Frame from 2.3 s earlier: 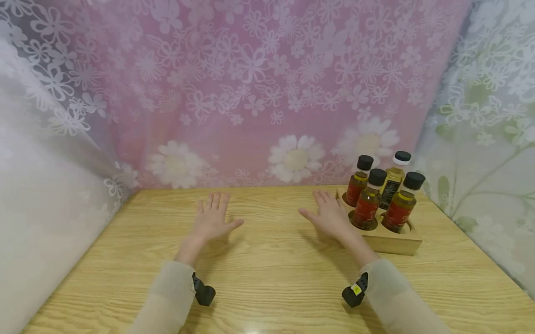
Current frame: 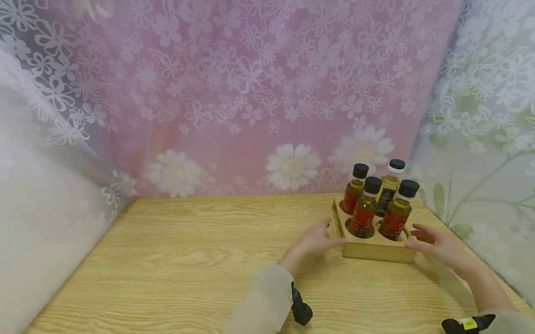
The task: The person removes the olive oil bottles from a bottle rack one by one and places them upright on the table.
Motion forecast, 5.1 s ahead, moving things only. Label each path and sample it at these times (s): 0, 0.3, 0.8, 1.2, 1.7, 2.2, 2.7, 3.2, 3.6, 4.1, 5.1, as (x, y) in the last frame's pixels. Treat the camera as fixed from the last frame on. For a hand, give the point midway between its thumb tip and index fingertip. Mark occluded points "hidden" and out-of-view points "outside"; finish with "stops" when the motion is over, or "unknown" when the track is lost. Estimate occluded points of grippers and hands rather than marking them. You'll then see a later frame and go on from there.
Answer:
wooden bottle rack: (374, 236) (374, 235) (374, 236) (374, 235) (373, 236) (366, 237) (350, 236) (331, 234) (320, 234) stops
red-label olive oil bottle: (364, 209) (364, 209) (364, 209) (364, 209) (364, 209) (357, 210) (340, 209) (320, 208) (308, 208) stops
red-label olive oil bottle: (354, 190) (354, 190) (354, 190) (354, 190) (354, 190) (345, 191) (329, 191) (309, 191) (298, 190) stops
red-label olive oil bottle: (398, 212) (398, 212) (398, 212) (398, 212) (398, 212) (390, 212) (372, 211) (350, 209) (338, 208) stops
black-label olive oil bottle: (388, 188) (388, 188) (388, 188) (388, 188) (388, 188) (380, 189) (362, 189) (341, 187) (329, 186) stops
left hand: (343, 227) (352, 231) (354, 231) (353, 231) (352, 232) (345, 232) (328, 232) (310, 232) (298, 232) (295, 232) (307, 203)
right hand: (413, 233) (409, 234) (409, 234) (408, 234) (408, 235) (400, 234) (383, 232) (363, 229) (352, 228) stops

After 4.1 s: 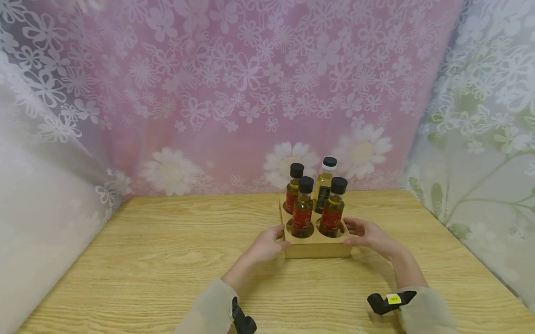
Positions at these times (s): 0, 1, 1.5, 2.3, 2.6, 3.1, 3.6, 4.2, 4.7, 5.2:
red-label olive oil bottle: (303, 208) (303, 208) (303, 208) (297, 193) (276, 187) (222, 191) (194, 196) (195, 200) stops
left hand: (292, 232) (305, 203) (310, 204) (304, 187) (283, 179) (229, 182) (199, 187) (199, 192) (194, 193) (209, 187)

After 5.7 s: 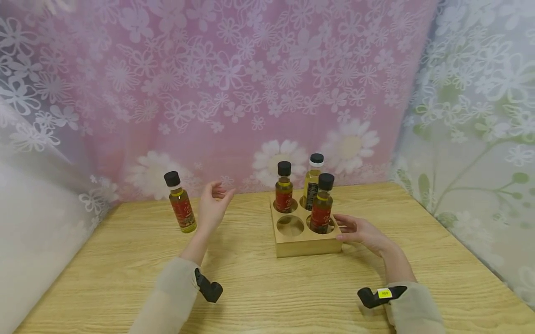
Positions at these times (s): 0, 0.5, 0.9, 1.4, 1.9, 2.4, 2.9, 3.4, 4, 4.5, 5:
red-label olive oil bottle: (283, 188) (283, 188) (283, 188) (284, 188) (284, 188) (283, 189) (279, 181) (260, 183) (230, 191) (220, 198) (217, 201)
left hand: (235, 185) (261, 182) (277, 182) (291, 184) (292, 186) (290, 186) (285, 173) (267, 175) (237, 182) (227, 189) (224, 191)

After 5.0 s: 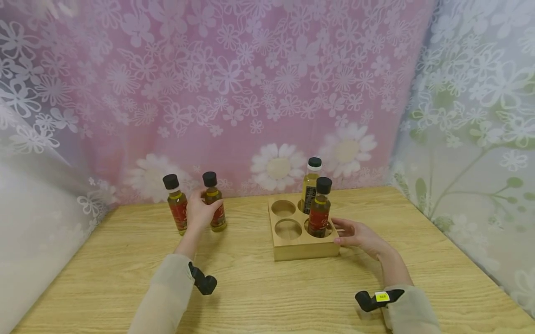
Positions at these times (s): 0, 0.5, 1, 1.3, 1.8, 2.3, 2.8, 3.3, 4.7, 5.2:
red-label olive oil bottle: (319, 209) (319, 209) (319, 209) (319, 209) (319, 209) (319, 209) (319, 209) (320, 209) (304, 187) (283, 192)
left hand: (222, 194) (220, 193) (221, 191) (237, 189) (271, 192) (304, 198) (324, 201) (328, 202) (315, 178) (291, 181)

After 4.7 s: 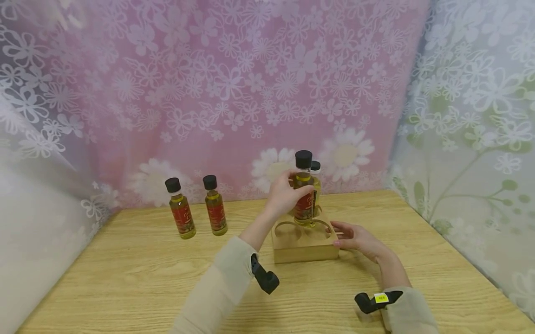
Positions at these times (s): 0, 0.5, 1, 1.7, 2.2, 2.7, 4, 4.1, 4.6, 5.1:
red-label olive oil bottle: (303, 189) (283, 195) (256, 200) (219, 219) (189, 227) (170, 228) stops
left hand: (313, 180) (291, 184) (264, 189) (226, 207) (194, 214) (176, 217) (181, 214) (189, 214) (226, 216) (252, 205)

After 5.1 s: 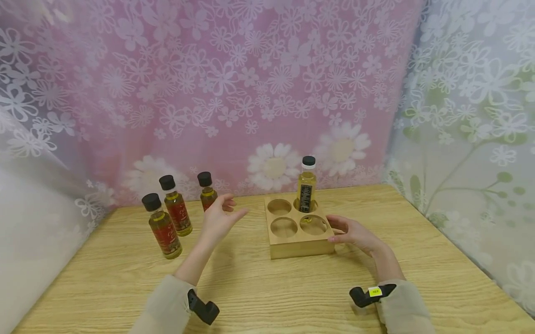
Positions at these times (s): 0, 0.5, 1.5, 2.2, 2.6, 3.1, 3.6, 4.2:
black-label olive oil bottle: (307, 186) (307, 186) (307, 186) (307, 186) (306, 186) (302, 182) (292, 173) (257, 175)
left hand: (247, 202) (272, 188) (308, 177) (313, 180) (314, 180) (311, 173) (300, 164) (266, 167)

